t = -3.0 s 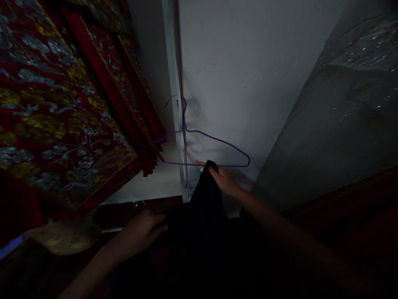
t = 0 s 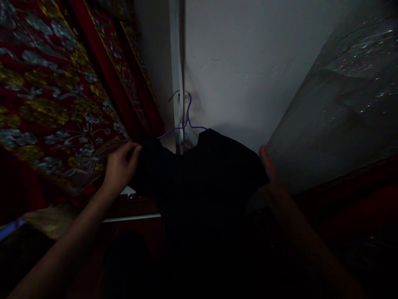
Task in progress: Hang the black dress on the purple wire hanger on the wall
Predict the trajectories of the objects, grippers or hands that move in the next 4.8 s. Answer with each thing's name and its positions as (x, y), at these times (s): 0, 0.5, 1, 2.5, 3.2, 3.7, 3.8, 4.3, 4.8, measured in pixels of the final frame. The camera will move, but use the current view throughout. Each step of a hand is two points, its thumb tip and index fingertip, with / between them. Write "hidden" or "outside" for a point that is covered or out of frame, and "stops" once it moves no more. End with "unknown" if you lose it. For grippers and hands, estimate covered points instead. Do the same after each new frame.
black dress: (200, 203) (198, 221) (159, 235) (184, 203) (197, 199) (190, 203) (187, 203) (184, 205) (187, 203)
purple wire hanger: (188, 130) (167, 133) hidden (180, 129) stops
left hand: (140, 147)/(142, 148) (162, 156)/(172, 145) unknown

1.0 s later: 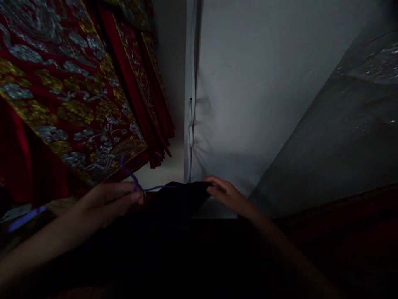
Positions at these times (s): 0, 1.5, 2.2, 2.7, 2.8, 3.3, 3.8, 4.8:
black dress: (165, 233) (190, 205) (204, 201) (197, 205) (194, 205) (191, 206) (194, 204) (197, 186)
right hand: (208, 187)/(205, 185) (190, 215)/(191, 218) (194, 219)/(199, 224) (193, 154)/(192, 148) (191, 153)/(193, 156) (191, 149)/(195, 157) (191, 149)/(193, 156) (235, 133)/(240, 148)

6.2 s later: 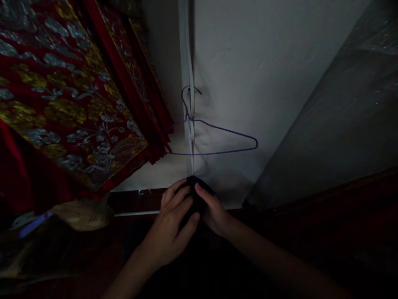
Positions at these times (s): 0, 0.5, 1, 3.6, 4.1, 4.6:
black dress: (196, 245) (202, 229) (189, 208) (206, 200) (215, 201) (238, 193)
left hand: (193, 212)/(199, 198) (179, 225)/(183, 213) (150, 195)/(150, 200) (147, 142)/(148, 149) (159, 140)/(159, 143) (157, 142)/(154, 150)
right hand: (193, 185)/(183, 191) (205, 170)/(194, 159) (215, 151)/(211, 155) unknown

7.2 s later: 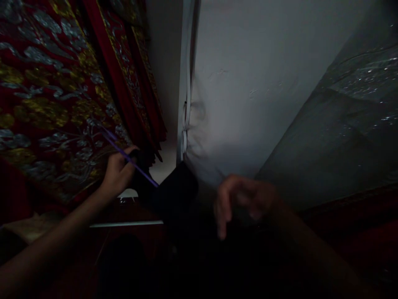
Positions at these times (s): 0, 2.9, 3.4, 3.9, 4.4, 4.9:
black dress: (177, 212) (171, 215) (178, 229) (180, 203) (181, 203) (182, 210)
purple wire hanger: (124, 155) (185, 138) (189, 148) (194, 140) stops
right hand: (249, 220)/(225, 217) (211, 179)/(217, 149) (216, 180)/(224, 150) (194, 187)/(192, 189) (185, 184)/(182, 191) (185, 210)/(186, 223)

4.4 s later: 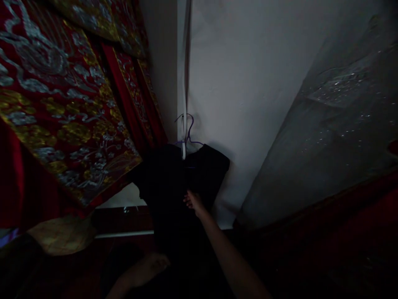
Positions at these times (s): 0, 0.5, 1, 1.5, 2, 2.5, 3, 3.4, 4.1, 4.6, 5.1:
black dress: (183, 208) (184, 214) (187, 225) (191, 231) (185, 265) (180, 226) (179, 295) outside (188, 270) (197, 265) (183, 261)
left hand: (169, 264)/(171, 269) (184, 228)/(187, 216) (189, 241)/(188, 240) (213, 244)/(212, 245) (185, 174)/(187, 174) unknown
right hand: (187, 190)/(184, 197) (187, 216)/(188, 227) (185, 230)/(183, 235) (197, 169)/(192, 176) (189, 178)/(189, 187) (188, 217)/(188, 225) (193, 208)/(193, 215) (212, 205)/(211, 211) (210, 201)/(206, 207) (218, 205)/(215, 211) (212, 207)/(210, 214)

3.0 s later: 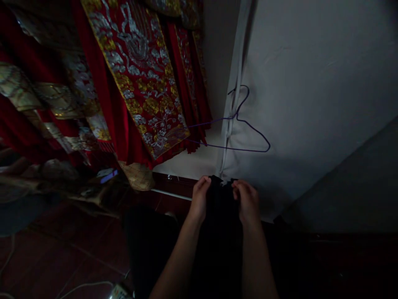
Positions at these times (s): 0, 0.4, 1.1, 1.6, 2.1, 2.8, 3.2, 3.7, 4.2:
black dress: (221, 228) (241, 241) (230, 216) (238, 216) (226, 210) (202, 193) (215, 187) (226, 196) (232, 197)
left hand: (212, 177)/(212, 181) (221, 180)/(220, 183) (195, 172)/(195, 172) (187, 166)/(185, 168) (184, 168)/(183, 169) (205, 168)/(200, 144) (196, 183)/(190, 187) (194, 174)/(188, 174) (195, 163)/(191, 166)
right hand: (235, 180)/(234, 186) (258, 181)/(255, 186) (257, 177)/(251, 182) (266, 183)/(261, 189) (257, 184)/(253, 191) (207, 159)/(205, 165) (238, 142)/(233, 137) (262, 159)/(258, 160) (265, 163)/(262, 165)

